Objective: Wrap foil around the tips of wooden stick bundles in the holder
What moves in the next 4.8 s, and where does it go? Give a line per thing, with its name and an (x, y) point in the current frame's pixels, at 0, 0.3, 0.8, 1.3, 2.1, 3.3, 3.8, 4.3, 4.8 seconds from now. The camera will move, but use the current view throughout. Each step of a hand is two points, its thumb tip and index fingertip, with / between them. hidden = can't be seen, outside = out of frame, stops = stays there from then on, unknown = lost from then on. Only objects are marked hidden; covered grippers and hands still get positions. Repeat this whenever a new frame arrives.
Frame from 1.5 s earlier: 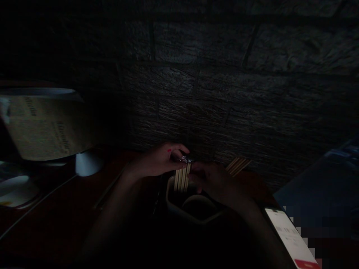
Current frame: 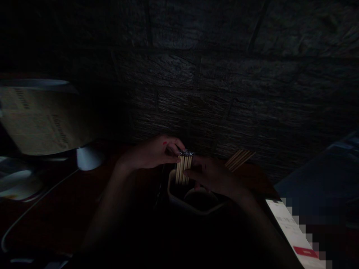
left hand: (183, 161)/(186, 154) (184, 161)/(186, 154) (185, 161)/(186, 155) (185, 163)/(188, 155) (186, 164)/(189, 155) (185, 162)/(188, 156) (187, 162)/(190, 155) (188, 151)/(187, 143) (151, 148)/(153, 156)
right hand: (186, 172)/(183, 172) (187, 172)/(184, 172) (187, 172)/(183, 170) (187, 172)/(183, 170) (188, 173)/(185, 171) (187, 171)/(184, 171) (188, 172)/(185, 173) (190, 171)/(187, 171) (209, 177)/(202, 176)

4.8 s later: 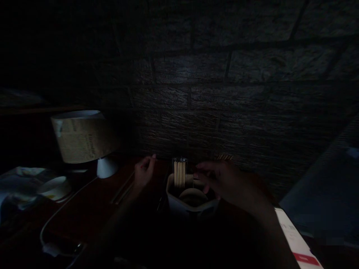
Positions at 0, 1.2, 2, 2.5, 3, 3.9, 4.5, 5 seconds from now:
bundle of wrapped wooden chopsticks: (125, 190) (129, 185) (121, 182) (188, 236) (188, 231) (191, 231) (190, 230) (236, 178)
left hand: (155, 157)/(156, 163) (147, 181)/(144, 176) (129, 179)/(132, 176) (194, 228)/(194, 233) (201, 236)/(206, 237) (202, 249)/(216, 249) (200, 264)/(212, 259) (134, 132)/(138, 136)
right hand: (195, 175)/(191, 176) (204, 244)/(209, 255) (195, 253)/(197, 254) (183, 236)/(184, 216) (185, 222)/(184, 212) (190, 233)/(186, 228) (181, 241)/(181, 240) (226, 171)/(225, 169)

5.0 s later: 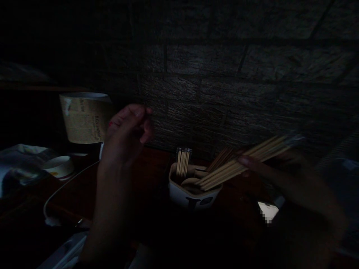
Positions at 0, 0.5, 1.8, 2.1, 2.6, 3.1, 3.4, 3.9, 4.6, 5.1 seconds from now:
bundle of wrapped wooden chopsticks: (247, 162) (201, 169) (191, 175) (191, 175) (191, 174) (194, 172) (194, 171) (190, 176) (199, 173) (199, 177)
left hand: (150, 110)/(153, 115) (202, 156)/(205, 144) (195, 168)/(202, 165) (197, 166)/(200, 162) (197, 163)/(202, 158) unknown
right hand: (234, 158)/(231, 157) (193, 172)/(193, 172) (196, 177)/(195, 177) (195, 175)/(196, 178) (194, 173)/(192, 173) (197, 173)/(196, 168) (204, 170)/(202, 163) (190, 179)/(189, 176) (205, 163)/(204, 161) (204, 167)/(201, 167)

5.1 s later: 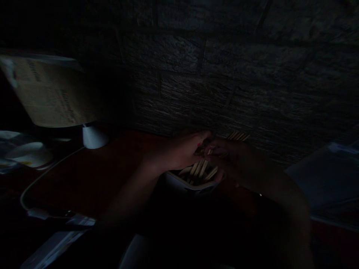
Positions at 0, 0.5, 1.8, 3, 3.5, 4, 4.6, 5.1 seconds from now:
bundle of wrapped wooden chopsticks: (199, 168) (200, 167) (195, 166) stops
left hand: (209, 159)/(212, 151) (208, 158)/(209, 152) (201, 153)/(205, 149) (201, 156)/(205, 149) (199, 156)/(205, 150) (200, 156)/(202, 153) (200, 149)/(204, 149) (198, 144)/(204, 147)
right hand: (206, 157)/(202, 157) (206, 155)/(203, 155) (204, 152)/(200, 153) (197, 156)/(197, 152) (201, 162)/(198, 155) (201, 161)/(197, 147) (201, 157)/(200, 162) (200, 158)/(200, 164)

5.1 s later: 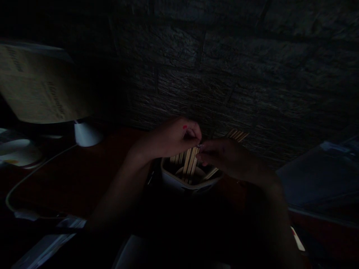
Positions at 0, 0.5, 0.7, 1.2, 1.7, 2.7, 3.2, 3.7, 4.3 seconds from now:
left hand: (196, 142)/(201, 146) (197, 142)/(202, 141) (199, 141)/(204, 139) (188, 149)/(196, 141) (196, 148)/(201, 143) (197, 152)/(203, 145) (199, 155)/(203, 146) (201, 151)/(206, 141) (208, 155)/(206, 150)
right hand: (198, 157)/(197, 163) (197, 158)/(196, 160) (197, 158)/(197, 161) (194, 157)/(192, 156) (196, 156)/(196, 160) (194, 158)/(193, 159) (195, 157)/(192, 151) (212, 164)/(211, 160) (204, 155)/(202, 145)

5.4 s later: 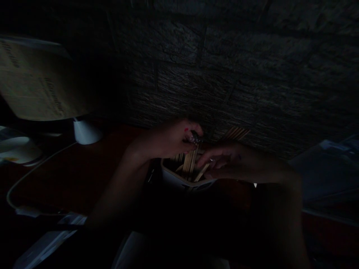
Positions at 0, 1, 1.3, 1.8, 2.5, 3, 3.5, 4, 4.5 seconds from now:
left hand: (196, 148)/(205, 140) (199, 148)/(207, 142) (199, 147)/(206, 144) (199, 147)/(205, 144) (201, 148)/(208, 145) (183, 148)/(181, 140) (179, 159)/(177, 152) (191, 159)/(188, 148) (196, 161)/(193, 161)
right hand: (207, 176)/(198, 170) (208, 154)/(203, 154) (208, 148)/(206, 152) (209, 150)/(206, 144) (210, 147)/(207, 144) (202, 159)/(203, 151) (192, 159)/(193, 147) (197, 159)/(192, 159) (197, 159)/(192, 155)

